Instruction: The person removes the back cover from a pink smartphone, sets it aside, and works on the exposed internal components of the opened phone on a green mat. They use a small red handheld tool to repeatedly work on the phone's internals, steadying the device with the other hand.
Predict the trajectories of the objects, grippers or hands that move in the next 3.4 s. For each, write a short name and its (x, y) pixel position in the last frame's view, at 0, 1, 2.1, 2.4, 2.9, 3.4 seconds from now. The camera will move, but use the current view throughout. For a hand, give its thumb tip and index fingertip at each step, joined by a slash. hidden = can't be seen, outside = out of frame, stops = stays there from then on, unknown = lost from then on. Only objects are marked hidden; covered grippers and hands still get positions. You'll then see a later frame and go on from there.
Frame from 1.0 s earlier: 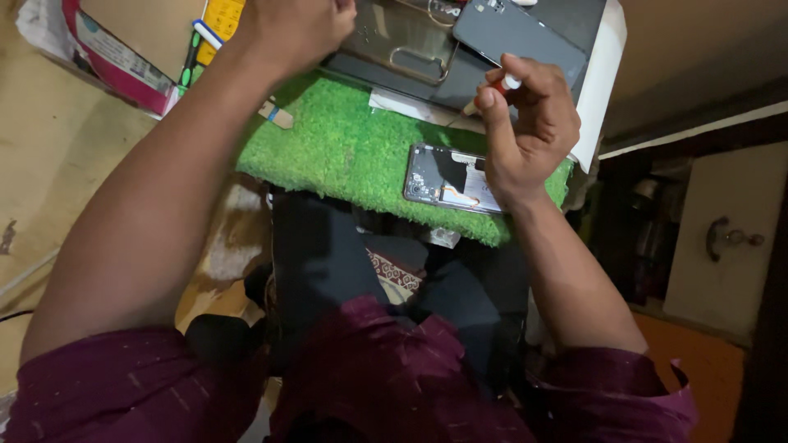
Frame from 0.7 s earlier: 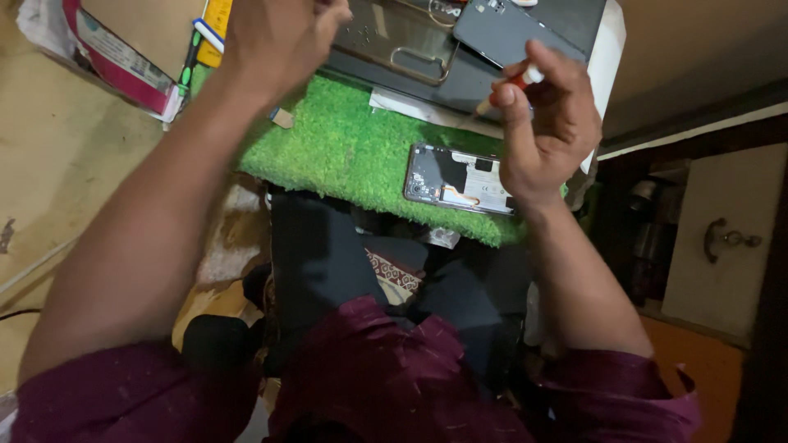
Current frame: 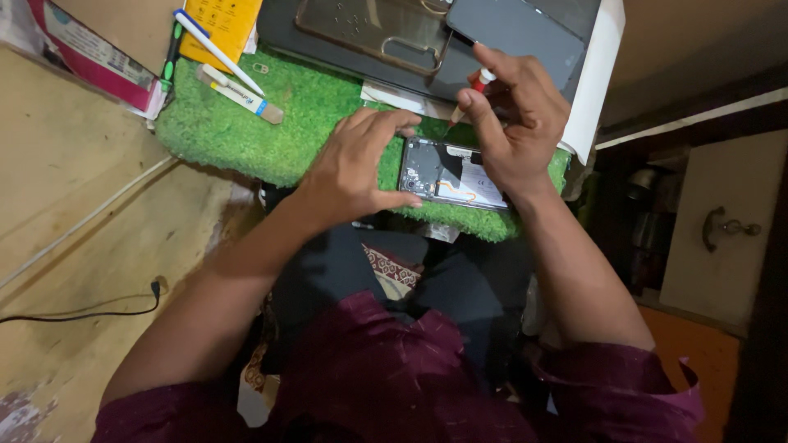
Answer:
small red screwdriver: (473, 92) (457, 121) (459, 114) (461, 115) (461, 109) (464, 109)
left hand: (416, 207)/(413, 118) (419, 206)/(412, 120) (422, 201)/(422, 142) (421, 204)/(422, 142) (431, 150)/(425, 132) (433, 150)/(425, 135)
right hand: (465, 88)/(477, 49) (450, 132)/(448, 94) (456, 116)/(453, 77) (445, 116)/(453, 75) (451, 112)/(463, 76) (465, 108)/(462, 76)

